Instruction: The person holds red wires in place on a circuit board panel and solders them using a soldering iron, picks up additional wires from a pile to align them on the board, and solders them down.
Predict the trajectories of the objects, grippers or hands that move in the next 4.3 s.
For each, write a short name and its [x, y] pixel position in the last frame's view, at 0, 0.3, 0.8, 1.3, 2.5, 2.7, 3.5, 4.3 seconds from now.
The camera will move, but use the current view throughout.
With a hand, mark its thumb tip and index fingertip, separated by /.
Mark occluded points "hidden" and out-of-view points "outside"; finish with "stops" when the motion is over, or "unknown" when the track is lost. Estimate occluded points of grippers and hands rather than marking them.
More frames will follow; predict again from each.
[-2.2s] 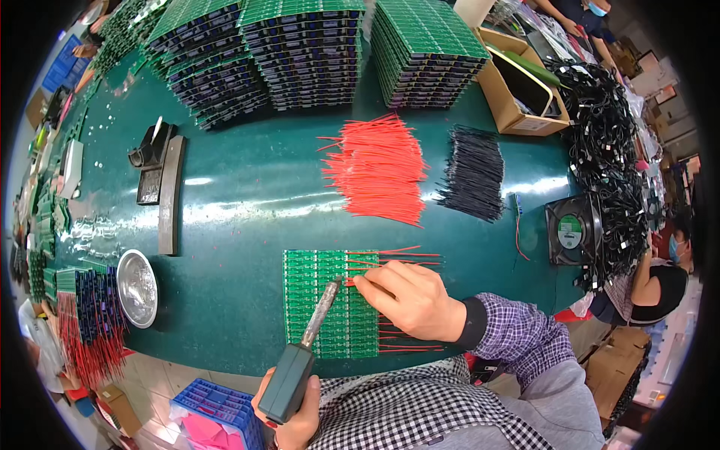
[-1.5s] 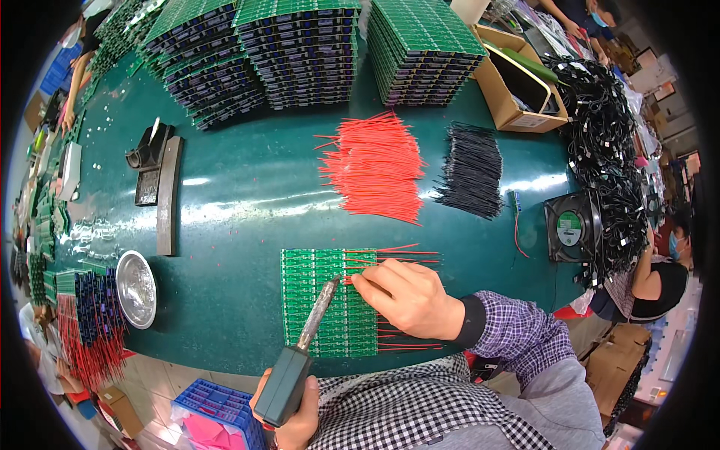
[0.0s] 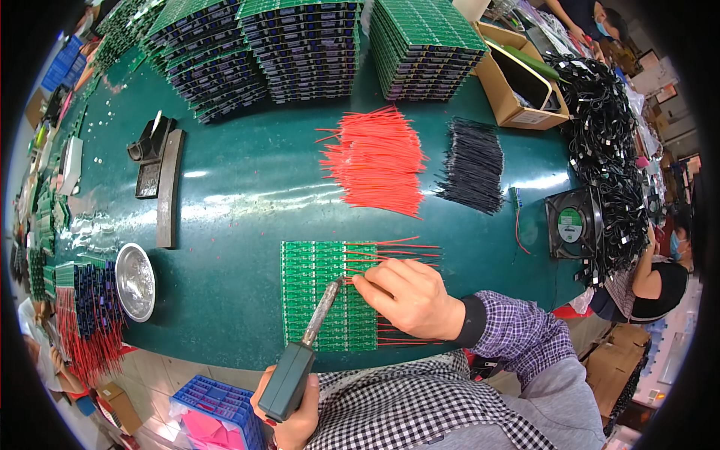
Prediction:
left hand: [312, 381]/[296, 374] [301, 382]/[283, 374] [304, 383]/[280, 372] [309, 385]/[290, 376] [314, 384]/[298, 381] [311, 385]/[294, 380] [311, 390]/[291, 378] [315, 389]/[301, 381]

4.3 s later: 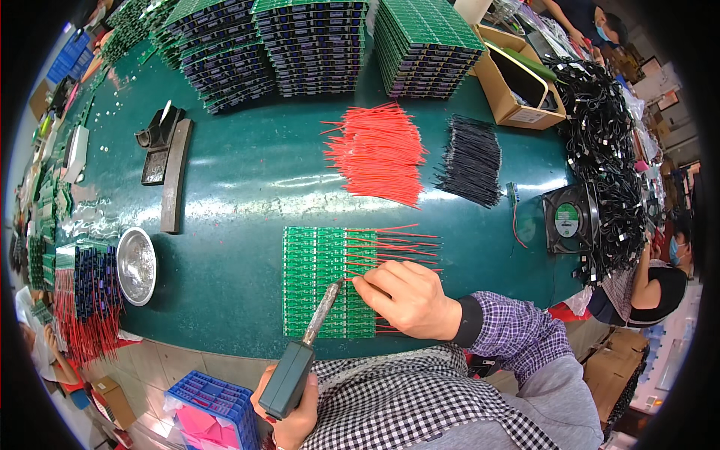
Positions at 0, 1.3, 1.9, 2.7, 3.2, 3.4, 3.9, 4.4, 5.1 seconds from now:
dark green soldering gun: [298, 355] [297, 362] [291, 367] [273, 351] [275, 348] [276, 348] [274, 350] [263, 357] [291, 370]
small bunch of red wires: [371, 278] [372, 284] [372, 283] [392, 266] stops
small bunch of red wires: hidden hidden hidden hidden [379, 167] [377, 166] [379, 173] [369, 214] [369, 295]
left hand: [312, 378]/[298, 370] [313, 382]/[293, 373] [303, 386]/[282, 376] [301, 372]/[281, 357] [294, 367]/[273, 355] [293, 367]/[271, 356] [299, 369]/[280, 360] [297, 381]/[264, 361] [302, 391]/[281, 379]
right hand: [374, 298]/[361, 281] [373, 303]/[365, 288] [374, 304]/[365, 289] [377, 182]/[379, 176] [381, 176]/[379, 168] [389, 178]/[381, 166] [391, 193]/[383, 182] [378, 230]/[373, 220] [370, 311]/[354, 295]

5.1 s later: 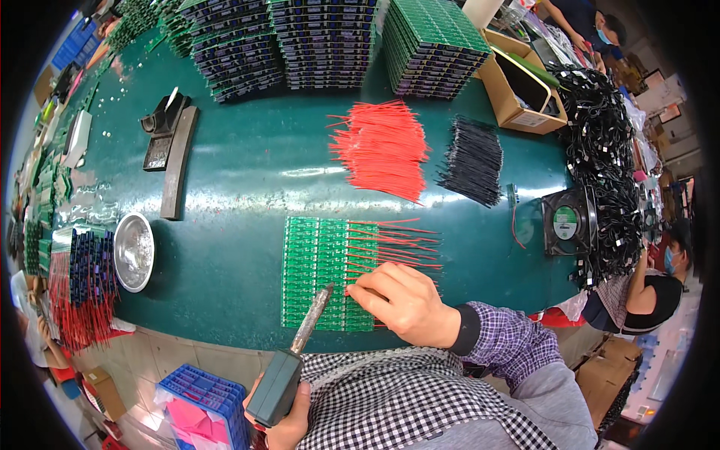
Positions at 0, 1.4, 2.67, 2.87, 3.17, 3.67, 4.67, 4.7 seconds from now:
left hand: [297, 385]/[276, 373] [300, 388]/[281, 376] [304, 392]/[284, 381] [302, 392]/[284, 382] [305, 389]/[289, 385] [299, 392]/[282, 383] stops

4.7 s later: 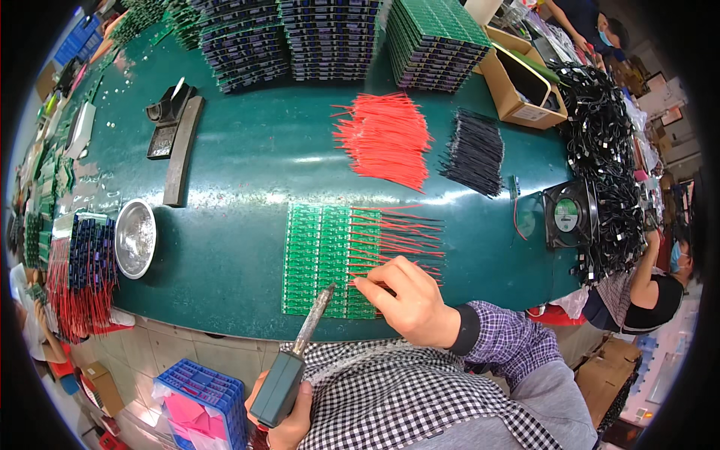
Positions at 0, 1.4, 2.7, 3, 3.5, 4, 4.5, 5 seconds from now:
dark green soldering gun: [288, 363] [286, 363] [293, 363] [286, 360] [130, 349] [197, 344] [285, 359] [292, 355]
left hand: [300, 386]/[278, 374] [297, 383]/[273, 371] [306, 383]/[283, 372] [299, 381]/[277, 372] [156, 351]/[140, 350] [229, 378]/[196, 348] [293, 384]/[273, 374] [300, 381]/[282, 376]

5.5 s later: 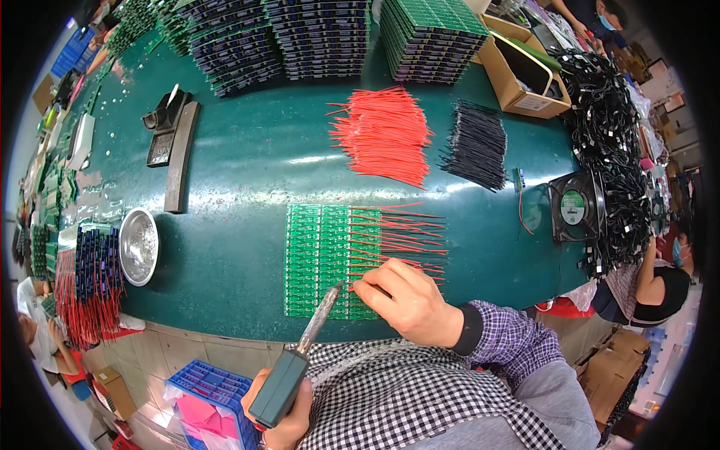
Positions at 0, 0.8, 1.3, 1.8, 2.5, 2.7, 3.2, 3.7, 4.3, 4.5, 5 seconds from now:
small bunch of red wires: [374, 286] [374, 286] [373, 289] [373, 292] [373, 292] [373, 291] [373, 299] [372, 299] [373, 300] [373, 300] [372, 305]
right hand: [373, 301]/[361, 285] [373, 302]/[361, 286] [371, 304]/[360, 288] [373, 308]/[359, 291] [372, 307]/[359, 290] [372, 307]/[359, 290] [370, 312]/[359, 300] [371, 313]/[358, 300] [372, 315]/[360, 300] [370, 314]/[361, 300] [370, 318]/[358, 306]

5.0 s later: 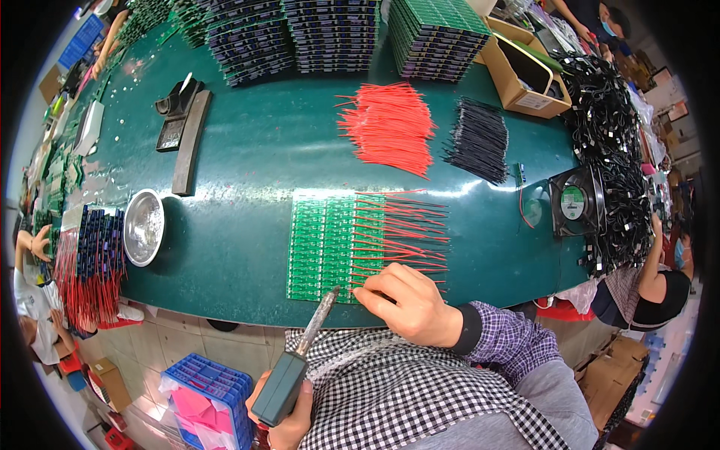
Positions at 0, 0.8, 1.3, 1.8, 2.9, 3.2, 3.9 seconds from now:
left hand: [307, 386]/[286, 372] [308, 383]/[288, 376] [308, 389]/[287, 377] [296, 390]/[270, 377] [292, 392]/[271, 384] [295, 389]/[273, 378] [309, 391]/[287, 375]

